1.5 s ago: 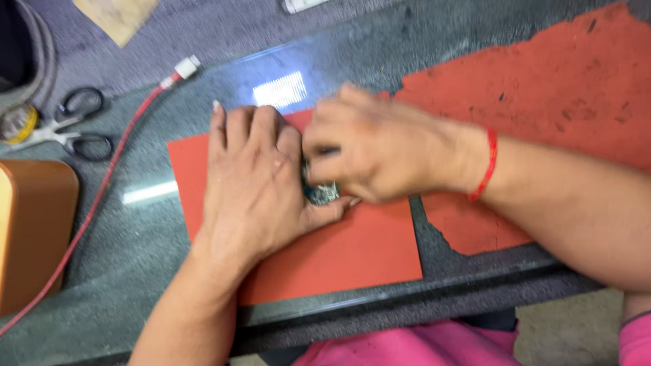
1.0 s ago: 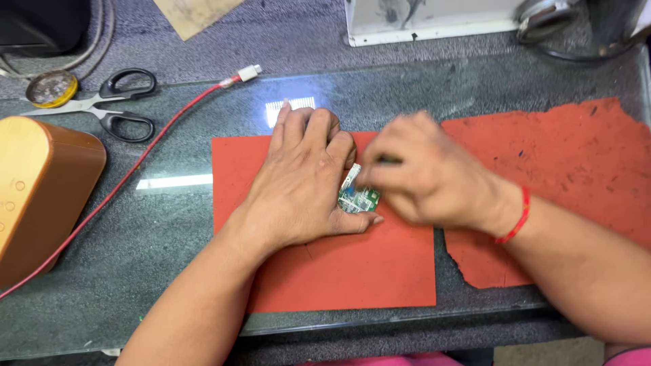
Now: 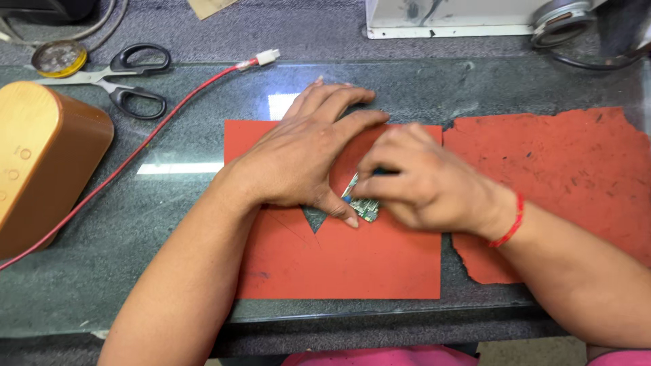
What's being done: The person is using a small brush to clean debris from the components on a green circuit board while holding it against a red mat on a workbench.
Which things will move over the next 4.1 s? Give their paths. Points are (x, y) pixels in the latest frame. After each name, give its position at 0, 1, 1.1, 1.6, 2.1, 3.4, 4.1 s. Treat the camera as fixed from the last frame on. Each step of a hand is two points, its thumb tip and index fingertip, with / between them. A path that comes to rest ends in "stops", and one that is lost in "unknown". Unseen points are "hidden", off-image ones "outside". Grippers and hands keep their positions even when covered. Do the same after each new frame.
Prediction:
green circuit board: (364, 197) (369, 186) (374, 189) (371, 192) (373, 196) (374, 198) (351, 176)
small brush with blue head and green-yellow handle: (350, 197) (369, 203) (386, 162) (392, 169) (379, 176) (382, 179) (358, 155)
left hand: (348, 230)/(382, 113) (351, 226)/(382, 146) (352, 225)/(381, 154) (349, 229)/(375, 160) (342, 223)/(376, 166) (352, 225)/(371, 160) outside/(565, 360)
right hand: (384, 199)/(368, 199) (402, 192)/(389, 201) (416, 155)/(396, 158) (424, 159)/(401, 162) (421, 169)/(388, 174) (414, 168)/(393, 176) (385, 148)/(368, 153)

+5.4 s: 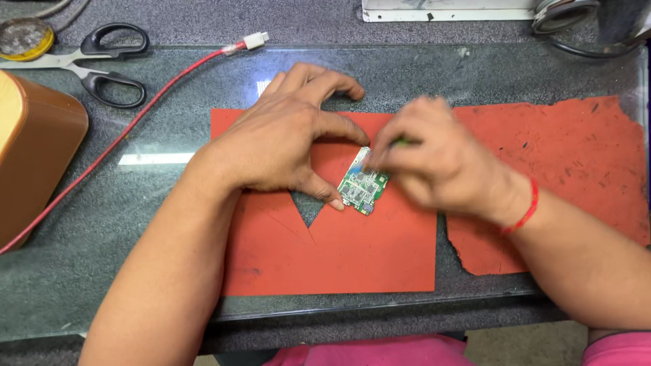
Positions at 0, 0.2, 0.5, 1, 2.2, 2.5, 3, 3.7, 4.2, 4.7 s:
green circuit board: (364, 183) (366, 184) (356, 185) (359, 181) (348, 171) (364, 177) (365, 177) (368, 183) (371, 182) (372, 178)
small brush with blue head and green-yellow handle: (360, 168) (358, 167) (352, 214) (362, 205) (359, 184) (385, 168) (366, 164) (357, 169) (356, 162) (370, 167)
left hand: (333, 211)/(363, 143) (331, 216)/(365, 148) (327, 219)/(361, 146) (354, 220)/(362, 141) (340, 199)/(338, 153) (340, 204)/(358, 155) (333, 208)/(340, 157) (336, 215)/(353, 148) (339, 210)/(346, 156) (343, 209)/(352, 152)
right hand: (395, 167)/(375, 172) (390, 167)/(370, 168) (383, 206)/(373, 215) (394, 201)/(387, 203) (399, 181)/(377, 183) (417, 162)/(399, 166) (402, 152)/(382, 164) (397, 156)/(368, 166) (375, 150)/(362, 159) (400, 160)/(383, 172)

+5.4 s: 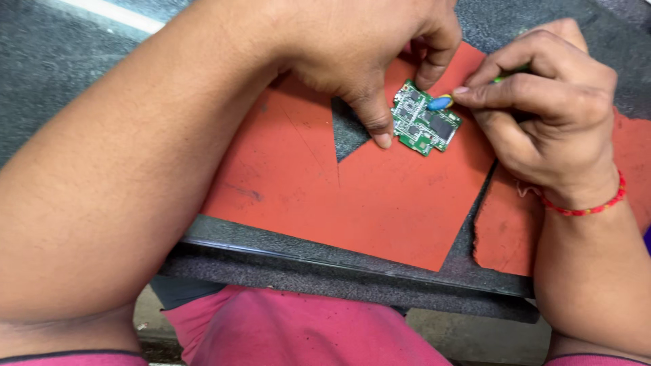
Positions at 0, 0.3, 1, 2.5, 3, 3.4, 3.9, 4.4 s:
green circuit board: (424, 119) (426, 119) (420, 121) (422, 113) (416, 116) (412, 120) stops
small brush with blue head and green-yellow handle: (444, 102) (442, 105) (421, 90) (462, 104) (441, 121) (440, 129) (461, 116) (436, 130)
left hand: (380, 146)/(418, 85) (384, 146)/(424, 81) (382, 146)/(449, 63) (376, 144)/(409, 84) (375, 142)/(406, 81) (371, 154)/(414, 83) (375, 147)/(406, 98) (380, 143)/(412, 87)
right hand: (460, 109)/(450, 109) (463, 115)/(448, 119) (440, 123)/(425, 129) (490, 114)/(474, 112) (477, 114)/(465, 120) (480, 118)/(464, 122) (488, 125)/(472, 124) (461, 125)/(460, 130)

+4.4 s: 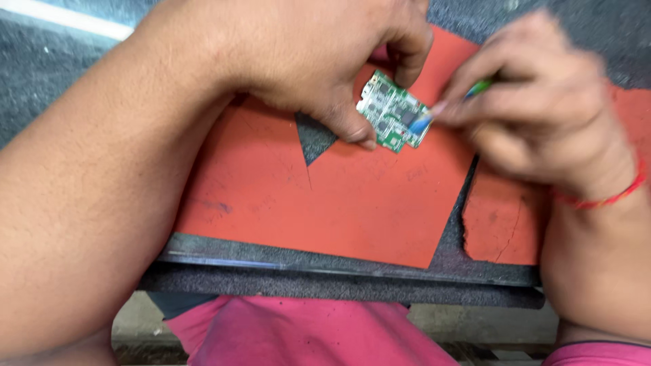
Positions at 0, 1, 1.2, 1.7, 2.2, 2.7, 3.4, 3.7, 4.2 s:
green circuit board: (393, 112) (399, 102) (404, 105) (413, 101) (409, 101) (402, 99) (408, 98) (412, 98) (405, 104)
small brush with blue head and green-yellow handle: (423, 122) (406, 100) (442, 80) (439, 80) (423, 118) (410, 113) (453, 74) (450, 81) (411, 76)
left hand: (366, 140)/(394, 79) (382, 136)/(378, 48) (382, 131)/(382, 51) (391, 134)/(393, 51) (389, 130)/(391, 45) (383, 129)/(386, 45) (375, 145)/(375, 62) (376, 143)/(375, 60) (374, 146)/(411, 44)
right hand: (449, 114)/(447, 120) (474, 95)/(449, 90) (489, 75)/(459, 69) (483, 76)/(467, 74) (460, 112)/(445, 112) (460, 116)/(439, 119) (476, 74)/(464, 73) (478, 81)/(461, 82) (441, 85)/(425, 90)

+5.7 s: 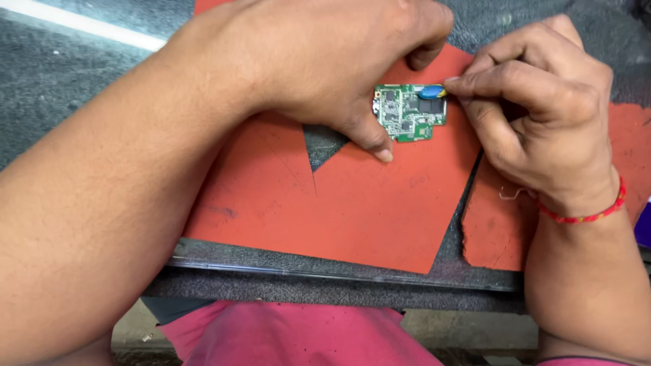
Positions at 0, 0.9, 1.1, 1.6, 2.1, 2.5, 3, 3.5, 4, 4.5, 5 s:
green circuit board: (409, 112) (406, 112) (406, 110) (400, 102) (404, 106) (397, 108) (389, 93) (404, 93) (399, 95) (401, 93) (400, 107)
small brush with blue head and green-yellow handle: (435, 91) (426, 114) (413, 136) (416, 113) (431, 104) (400, 130) (378, 103) (412, 116) (393, 133) (414, 115) (388, 114)
left hand: (376, 155)/(406, 61) (370, 149)/(398, 80) (368, 134)/(402, 73) (363, 127)/(393, 66) (366, 130)/(388, 69) (360, 132)/(364, 71) (374, 139)/(405, 44) (378, 139)/(417, 40) (377, 134)/(402, 63) (375, 137)/(393, 67) (379, 154)/(395, 74)
right hand: (461, 97)/(455, 103) (467, 111)/(454, 113) (455, 139)/(443, 137) (462, 112)/(442, 113) (458, 101)/(454, 99) (445, 134)/(433, 131) (422, 124)/(407, 118) (437, 129)/(437, 121) (423, 144)/(424, 138) (445, 128)/(444, 124) (424, 129)/(411, 127)

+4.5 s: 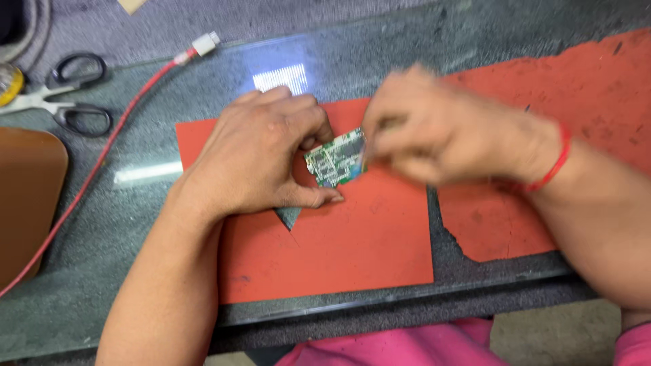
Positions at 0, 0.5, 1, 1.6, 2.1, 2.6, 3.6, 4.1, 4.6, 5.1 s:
green circuit board: (337, 159) (335, 175) (327, 186) (344, 188) (346, 181) (349, 180) (337, 184) (327, 154) (316, 153) (312, 155)
small brush with blue head and green-yellow handle: (358, 169) (334, 180) (322, 192) (341, 176) (344, 165) (342, 158) (357, 167) (358, 90) (373, 75) (355, 63)
left hand: (334, 201)/(317, 145) (337, 218)/(315, 155) (342, 221)/(334, 123) (340, 229)/(331, 133) (340, 221)/(325, 140) (338, 224)/(314, 151) (347, 238)/(339, 139) (315, 161)/(322, 134) (302, 199)/(332, 112) (313, 191)/(326, 106)
right hand: (396, 162)/(386, 164) (375, 173)/(356, 182) (361, 185)/(334, 193) (382, 172)/(365, 182) (385, 161)/(360, 174) (383, 167)/(357, 178) (397, 157)/(377, 161) (400, 104)/(381, 104) (388, 70)/(369, 66) (376, 61)/(354, 53)

